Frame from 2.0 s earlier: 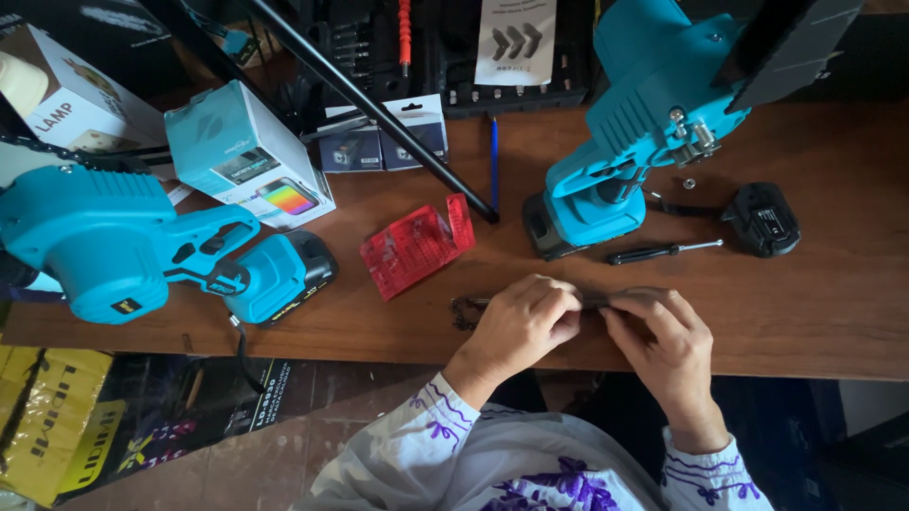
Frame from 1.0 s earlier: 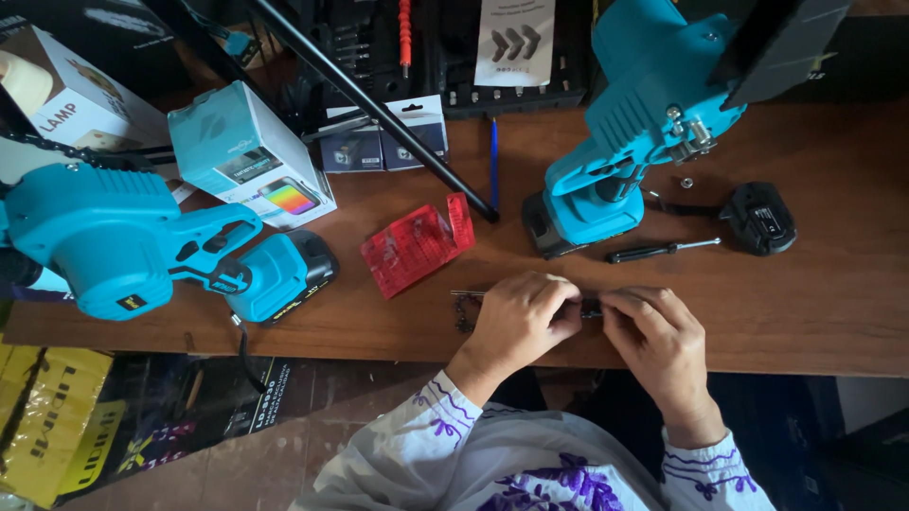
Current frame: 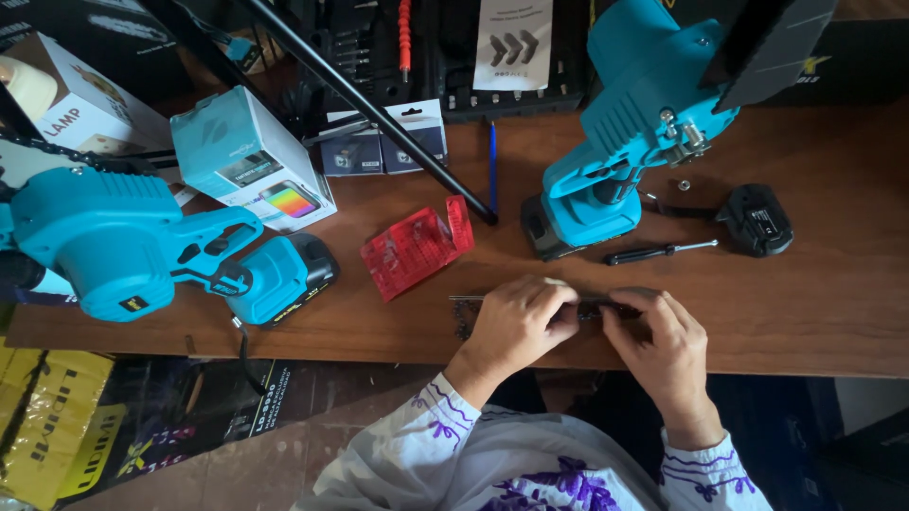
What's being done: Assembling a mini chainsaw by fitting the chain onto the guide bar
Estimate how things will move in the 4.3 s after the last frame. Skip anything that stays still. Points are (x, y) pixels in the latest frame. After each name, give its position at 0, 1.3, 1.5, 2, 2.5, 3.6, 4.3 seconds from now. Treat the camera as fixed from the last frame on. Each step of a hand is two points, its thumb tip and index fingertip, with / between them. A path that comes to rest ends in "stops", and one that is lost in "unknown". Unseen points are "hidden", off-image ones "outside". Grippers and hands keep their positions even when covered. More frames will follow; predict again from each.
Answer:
left hand: (569, 303)/(575, 299) (577, 295)/(584, 285) (575, 296)/(583, 286) (575, 294)/(580, 288) (576, 296)/(581, 287) (576, 300)/(583, 290) (573, 294)/(582, 275)
right hand: (611, 306)/(616, 296) (629, 293)/(631, 281) (628, 293)/(632, 283) (621, 301)/(631, 289) (628, 304)/(608, 290) (625, 299)/(626, 288) (615, 298)/(620, 288)

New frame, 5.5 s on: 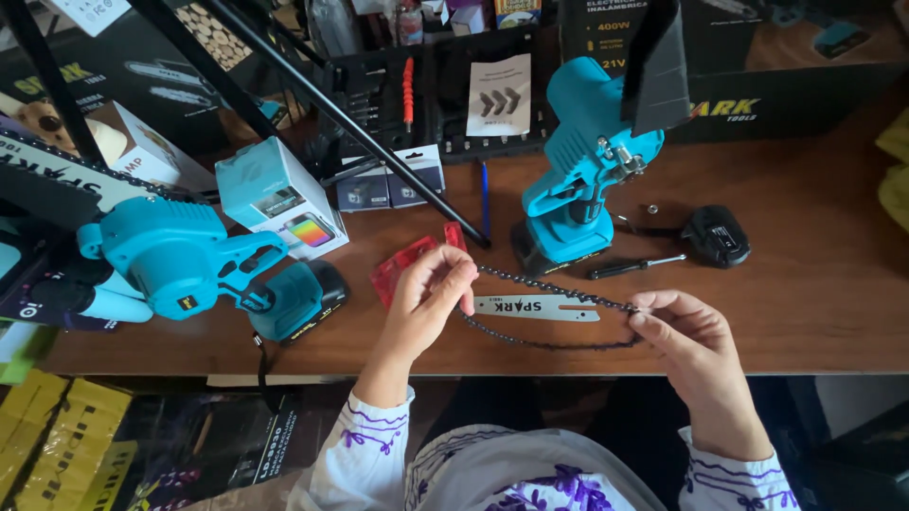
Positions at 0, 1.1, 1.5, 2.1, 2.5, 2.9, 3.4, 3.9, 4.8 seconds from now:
dark metal saw chain loop: (551, 312) (555, 316) (554, 318) (554, 317) (554, 317) (553, 310) (537, 306) (526, 304) (528, 306)
left hand: (471, 266)/(474, 280) (475, 279)/(479, 285) (474, 284)/(479, 288) (476, 284)/(480, 288) (477, 286)/(482, 288) (476, 290)/(477, 287) (457, 296)/(461, 283) (451, 293)/(446, 288) (453, 295)/(447, 294)
right hand: (640, 319)/(637, 302) (650, 315)/(653, 305) (650, 313)/(652, 308) (651, 312)/(653, 306) (651, 312)/(654, 307) (644, 304)/(645, 296) (627, 308)/(625, 295) (610, 292)/(604, 279) (613, 296)/(616, 283)

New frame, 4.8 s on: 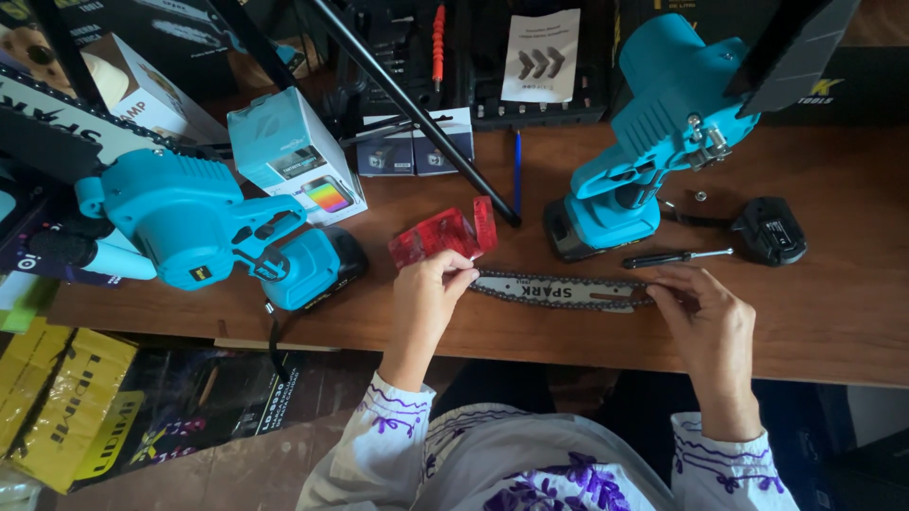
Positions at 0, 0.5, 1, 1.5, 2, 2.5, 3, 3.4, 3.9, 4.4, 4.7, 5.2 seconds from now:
dark metal saw chain loop: (558, 291) (559, 291) (565, 292) (577, 272) (566, 281) stops
left hand: (477, 273)/(471, 272) (477, 274)/(471, 270) (472, 281)/(481, 263) (471, 263)/(482, 255) (468, 283)/(484, 279) (486, 294)/(494, 286) (530, 298)/(533, 295) stops
right hand: (654, 288)/(658, 273) (654, 288)/(658, 274) (667, 301)/(658, 276) (679, 285)/(667, 270) (666, 312)/(646, 292) (650, 313)/(640, 293) (612, 311)/(609, 299) (611, 316)/(610, 312) (611, 316)/(613, 306) stops

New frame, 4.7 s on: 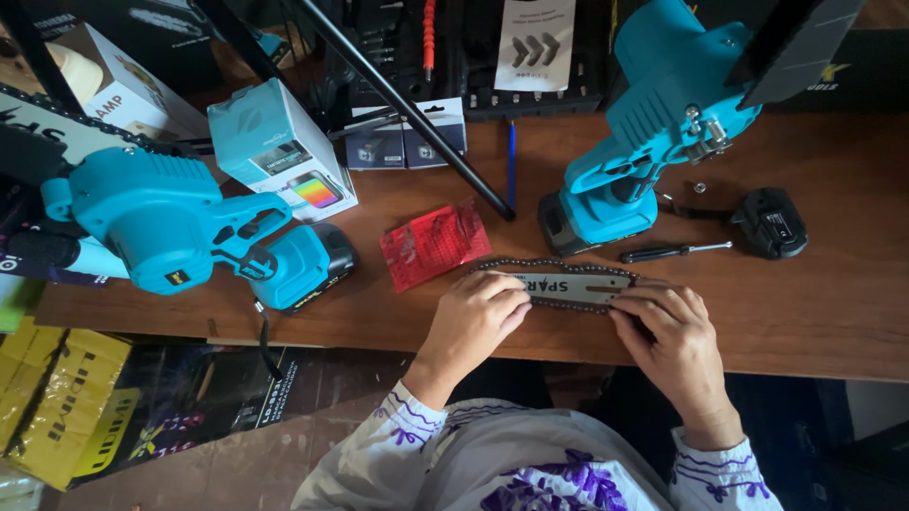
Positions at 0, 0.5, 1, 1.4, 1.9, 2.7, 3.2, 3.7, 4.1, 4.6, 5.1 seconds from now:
dark metal saw chain loop: (560, 284) (564, 285) (562, 286) (563, 286) (552, 288) (563, 289) (561, 287) (562, 288) (564, 291) (564, 302) (566, 312)
silver SPARK guide bar: (551, 287) (554, 290) (556, 290) (562, 291) (555, 293) (561, 291) (559, 291) (560, 290) (561, 290) (561, 294) (562, 305)
left hand: (528, 300)/(528, 298) (530, 300)/(532, 297) (558, 311)/(560, 289) (536, 312)/(536, 286) (508, 307)/(513, 280) (503, 305)/(505, 286) (496, 309)/(499, 274) (490, 307)/(493, 295) (499, 329)/(496, 310) (500, 357)/(494, 333) (478, 335)/(488, 320)
right hand: (612, 310)/(614, 301) (614, 310)/(618, 302) (583, 311)/(584, 294) (589, 314)/(590, 302) (592, 312)/(592, 298) (616, 318)/(617, 294) (621, 313)/(616, 295) (626, 324)/(627, 300) (627, 340)/(623, 315) (621, 365)/(629, 331) (651, 354)/(642, 327)

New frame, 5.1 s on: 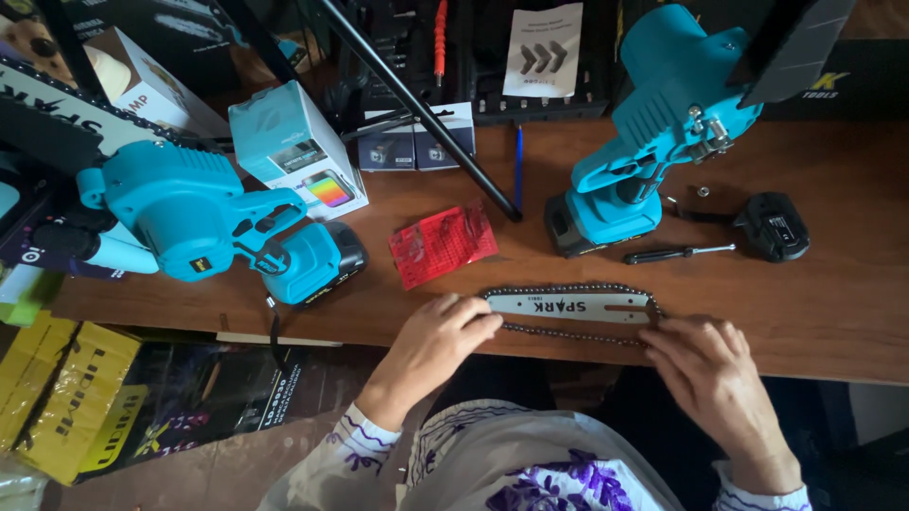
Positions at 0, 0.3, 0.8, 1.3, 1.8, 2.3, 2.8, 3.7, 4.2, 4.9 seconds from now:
dark metal saw chain loop: (571, 312) (571, 312) (574, 302) (571, 308) (577, 309) (585, 284) (587, 298) (587, 295) (600, 308) (621, 298)
left hand: (484, 334)/(494, 320) (478, 317)/(476, 326) (481, 303)/(481, 309) (484, 317)/(484, 314) (489, 317)/(486, 314) (508, 285)/(503, 280) (506, 305)/(503, 299) (503, 312)/(509, 302) (516, 320)/(524, 313) (527, 278)/(532, 271)
right hand: (654, 355)/(646, 328) (659, 350)/(654, 326) (663, 333)/(653, 307) (656, 348)/(652, 331) (655, 351)/(656, 336) (675, 319)/(670, 306) (675, 341)/(670, 322) (666, 336)/(650, 311) (663, 354)/(681, 353) (724, 325)/(738, 317)

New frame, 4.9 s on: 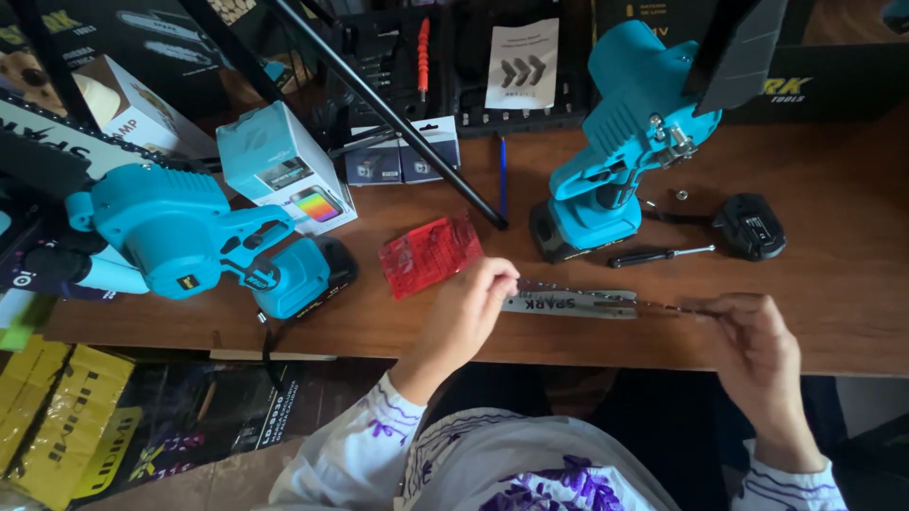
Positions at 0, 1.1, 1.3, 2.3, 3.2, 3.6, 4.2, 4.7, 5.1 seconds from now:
dark metal saw chain loop: (599, 298) (560, 298) stops
left hand: (508, 281)/(512, 274) (483, 285)/(476, 277) (483, 284)/(474, 278) (481, 285)/(468, 282) (478, 286)/(469, 282) (467, 285)/(466, 280) (476, 314)/(470, 278) (470, 315)/(470, 310) (464, 322)/(473, 314)
right hand: (701, 321)/(712, 313) (646, 299)/(663, 293) stops

